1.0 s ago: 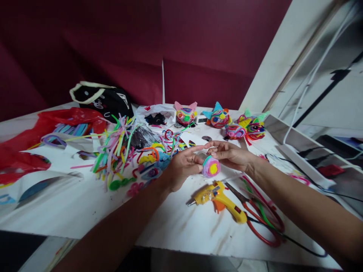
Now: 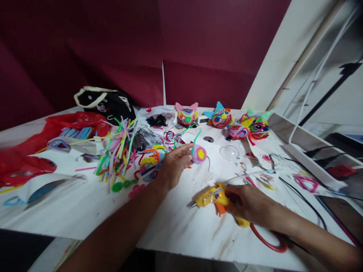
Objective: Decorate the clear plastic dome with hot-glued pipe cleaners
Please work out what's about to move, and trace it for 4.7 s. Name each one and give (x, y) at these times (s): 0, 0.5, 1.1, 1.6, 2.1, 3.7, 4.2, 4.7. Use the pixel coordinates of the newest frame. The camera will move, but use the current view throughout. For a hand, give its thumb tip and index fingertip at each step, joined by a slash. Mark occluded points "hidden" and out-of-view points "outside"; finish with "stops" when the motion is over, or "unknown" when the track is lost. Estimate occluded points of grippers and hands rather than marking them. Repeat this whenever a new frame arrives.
yellow hot glue gun: (217, 196) (221, 193) (229, 157) (227, 166) (225, 170) (227, 175) stops
right hand: (228, 207)/(230, 207) (235, 208)/(235, 204) (242, 180)/(244, 168) (229, 184)/(234, 173) (227, 187)/(234, 175) (225, 190)/(230, 178) stops

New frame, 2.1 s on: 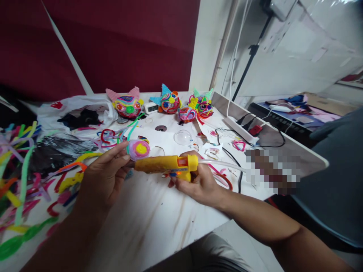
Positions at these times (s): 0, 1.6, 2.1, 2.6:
yellow hot glue gun: (168, 165) (174, 168) (174, 169) (173, 170)

